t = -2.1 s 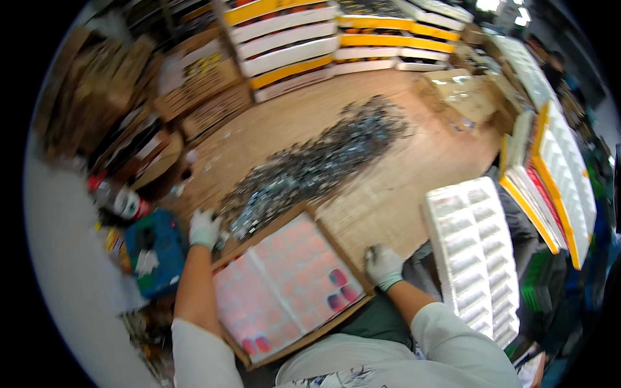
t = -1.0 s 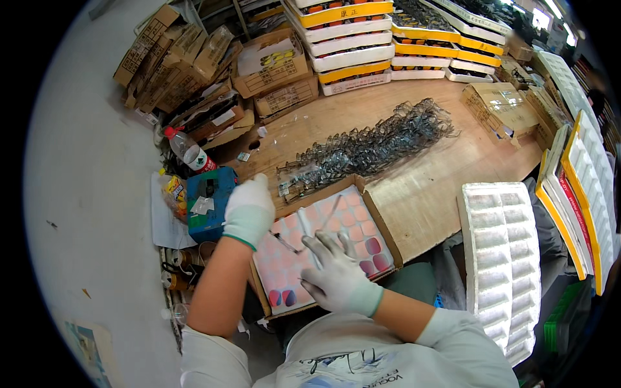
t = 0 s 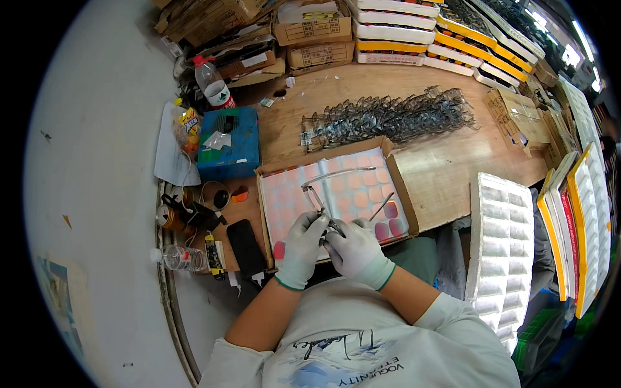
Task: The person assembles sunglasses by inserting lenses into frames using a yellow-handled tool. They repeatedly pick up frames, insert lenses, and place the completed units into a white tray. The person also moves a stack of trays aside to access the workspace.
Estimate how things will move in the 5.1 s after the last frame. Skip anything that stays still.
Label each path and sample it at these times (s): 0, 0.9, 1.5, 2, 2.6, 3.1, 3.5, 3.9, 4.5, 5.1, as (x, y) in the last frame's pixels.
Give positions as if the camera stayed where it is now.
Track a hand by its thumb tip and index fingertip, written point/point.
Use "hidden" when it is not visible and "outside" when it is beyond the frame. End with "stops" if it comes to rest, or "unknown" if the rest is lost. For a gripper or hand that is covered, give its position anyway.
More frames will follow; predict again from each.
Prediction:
dark sunglasses frame: (320, 213) (325, 253) (318, 228) (320, 240) (337, 231) (332, 247) (304, 256) (333, 250) (358, 250) (414, 240)
left hand: (322, 219)/(325, 217) (320, 267)/(320, 256) (305, 236)/(314, 230) (312, 248)/(327, 242) (333, 242)/(338, 238) (329, 259)/(337, 258) (301, 270)/(308, 256) (332, 264)/(337, 252) (354, 260)/(358, 250) (388, 207)/(380, 208)
right hand: (330, 246)/(330, 240) (336, 257)/(334, 239) (346, 249)/(342, 243) (328, 251)/(327, 242) (350, 236)/(347, 220) (339, 244)/(338, 250) (317, 262)/(315, 255) (345, 253)/(334, 252) (370, 259)/(366, 258) (420, 258)/(419, 221)

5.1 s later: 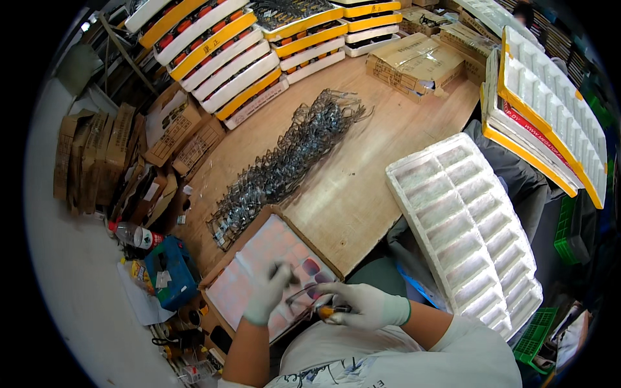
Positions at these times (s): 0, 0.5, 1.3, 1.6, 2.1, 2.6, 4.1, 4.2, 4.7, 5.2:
dark sunglasses frame: (322, 305) (318, 305) (278, 317) (288, 323) (296, 321) (293, 316) (347, 228) stops
dark sunglasses frame: hidden hidden hidden hidden hidden hidden (230, 334) (246, 333) (258, 335) (256, 336)
pink mirrored lens: (310, 267) (312, 263) (270, 328) (283, 333) (287, 329) hidden hidden hidden hidden hidden
pink mirrored lens: hidden hidden hidden hidden (239, 344) hidden (256, 346) (244, 342) (254, 342) (253, 342)
left hand: (295, 277)/(295, 276) (323, 268)/(306, 265) (267, 330)/(264, 322) (271, 334)/(276, 324) (281, 343)/(283, 334) (272, 322)/(271, 313) (238, 340)/(227, 323) (251, 338)/(249, 325) (258, 348)/(266, 338) (255, 346)/(261, 339)
right hand: (336, 318)/(321, 283) (325, 323)/(305, 280) (278, 335)/(279, 325) (288, 337)/(286, 334) (294, 333)/(295, 331) (296, 326)/(289, 318) (272, 343)/(263, 334) (268, 339)/(256, 329) (264, 331)/(267, 330) (264, 338)/(269, 333)

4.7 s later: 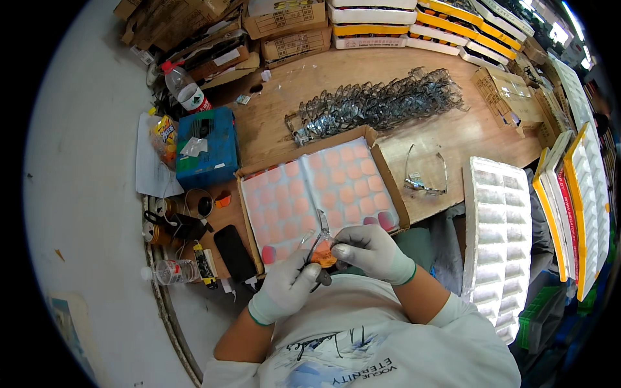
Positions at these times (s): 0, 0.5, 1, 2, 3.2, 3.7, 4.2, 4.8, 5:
dark sunglasses frame: (319, 250) (327, 250) (359, 237) (396, 241) (355, 246) (347, 262) (345, 252) (427, 186) (424, 187)
pink mirrored lens: (371, 222) (371, 222) (371, 222) hidden (339, 250) (334, 264) (331, 253) hidden hidden
pink mirrored lens: (324, 256) (332, 254) (361, 239) (407, 262) hidden hidden hidden hidden hidden
left hand: (314, 266)/(322, 257) (320, 262)/(324, 256) (350, 251)/(346, 249) (361, 234)/(351, 224) (345, 259)/(347, 256) (341, 273)/(344, 268) (337, 260)/(335, 256) (300, 142)/(293, 146) (297, 139)/(290, 143)
right hand: (336, 246)/(331, 247) (341, 254)/(340, 251) (368, 252)/(366, 245) (397, 270)/(394, 234) (363, 256)/(357, 255) (359, 271)/(355, 263) (357, 267)/(356, 257) (423, 207)/(418, 192) (423, 204)/(421, 186)

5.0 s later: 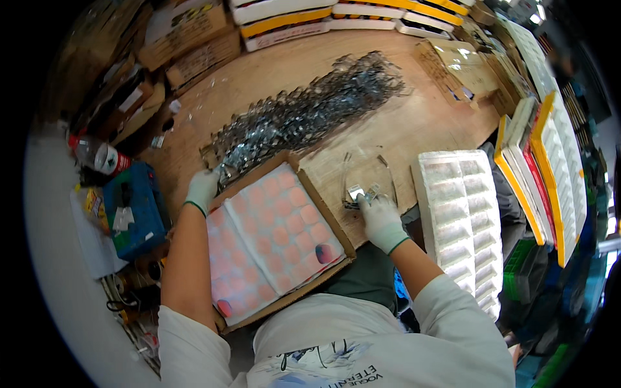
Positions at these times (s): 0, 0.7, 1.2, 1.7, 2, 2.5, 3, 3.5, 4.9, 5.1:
dark sunglasses frame: (213, 167) (159, 232) (185, 284) (253, 306) (262, 314) (270, 304) (260, 322) (266, 310) (267, 316) (274, 320)
pink mirrored lens: (224, 307) hidden hidden hidden hidden hidden hidden hidden (265, 309) (271, 313)
left hand: (218, 174)/(214, 178) (178, 249)/(144, 223) (208, 318)/(167, 278) (269, 346)/(244, 297) (263, 333)/(239, 293) (268, 311)/(263, 289) (266, 334)/(268, 320) (267, 321)/(268, 312) (268, 330)/(275, 322) (272, 333)/(282, 324)
right hand: (369, 216)/(364, 197) (234, 311)/(228, 303) (280, 311)/(265, 309) (287, 274)/(289, 265) (285, 282)/(282, 271) (292, 281)/(290, 271) (274, 330)/(262, 315) (288, 323)/(275, 315) (283, 323)/(281, 315) (291, 332)/(289, 320)

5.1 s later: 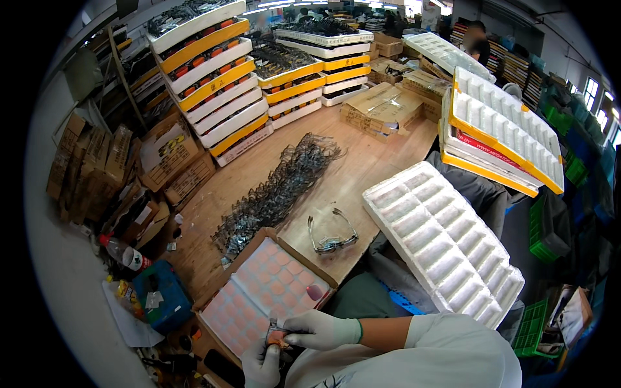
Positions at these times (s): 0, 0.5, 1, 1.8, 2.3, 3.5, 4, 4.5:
dark sunglasses frame: (336, 244) (336, 244) (336, 244) (336, 244) (336, 244) (336, 244) (336, 244) (315, 269)
dark sunglasses frame: (335, 241) (335, 241) (335, 241) (335, 241) (335, 241) (335, 241) (335, 241) (314, 265)
dark sunglasses frame: (275, 336) (281, 329) (342, 317) (309, 314) (296, 335) (296, 315) (331, 240) (309, 258)
pink mirrored lens: (314, 292) (314, 292) (314, 292) (303, 323) (303, 341) (297, 320) hidden hidden
left hand: (275, 346)/(283, 340) (283, 337)/(279, 328) (327, 319)/(326, 314) (296, 323)/(295, 320) (294, 348)/(292, 337) (297, 326)/(289, 318) (292, 325)/(288, 320) (299, 294)/(294, 275)
right hand: (288, 340)/(289, 337) (293, 330)/(296, 330) (353, 325)/(345, 311) (331, 324)/(316, 310) (313, 343)/(307, 345) (324, 315)/(314, 311) (338, 252)/(332, 245) (314, 281)/(303, 271)

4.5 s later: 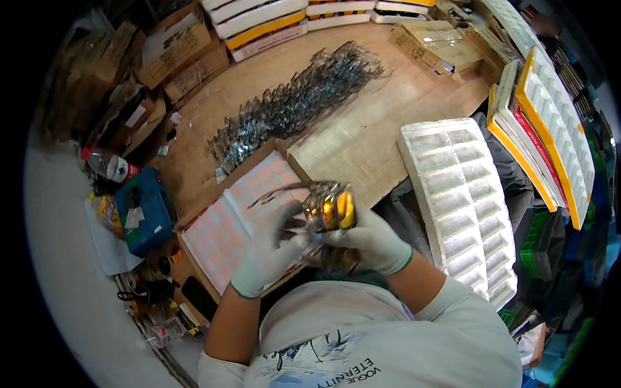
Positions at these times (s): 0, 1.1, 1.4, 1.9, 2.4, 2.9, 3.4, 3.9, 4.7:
dark sunglasses frame: (330, 213) (410, 162) (411, 145) (416, 144) (426, 140) stops
dark sunglasses frame: (330, 208) (410, 159) (411, 142) (416, 142) (425, 137) stops
dark sunglasses frame: (328, 201) (415, 155) (413, 139) (416, 139) (425, 134) stops
white tissue sheet: (247, 218) (247, 218) (247, 218) (247, 218) (247, 218) (254, 223) (250, 233) (409, 186) hidden
left hand: (303, 241)/(300, 213) (270, 250)/(265, 241) (280, 265)/(273, 258) (266, 267)/(254, 259) (260, 273)/(254, 273) (257, 282)/(247, 276) (245, 270)/(242, 263) (284, 281)/(285, 270) (214, 163)/(214, 171)
right hand: (328, 236)/(314, 215) (414, 172)/(409, 158) (421, 153)/(414, 146) (425, 156)/(414, 142) (397, 196)/(391, 180) (311, 244)/(313, 235) (283, 269)/(279, 258) (402, 211)/(405, 193) (358, 225)/(366, 207)

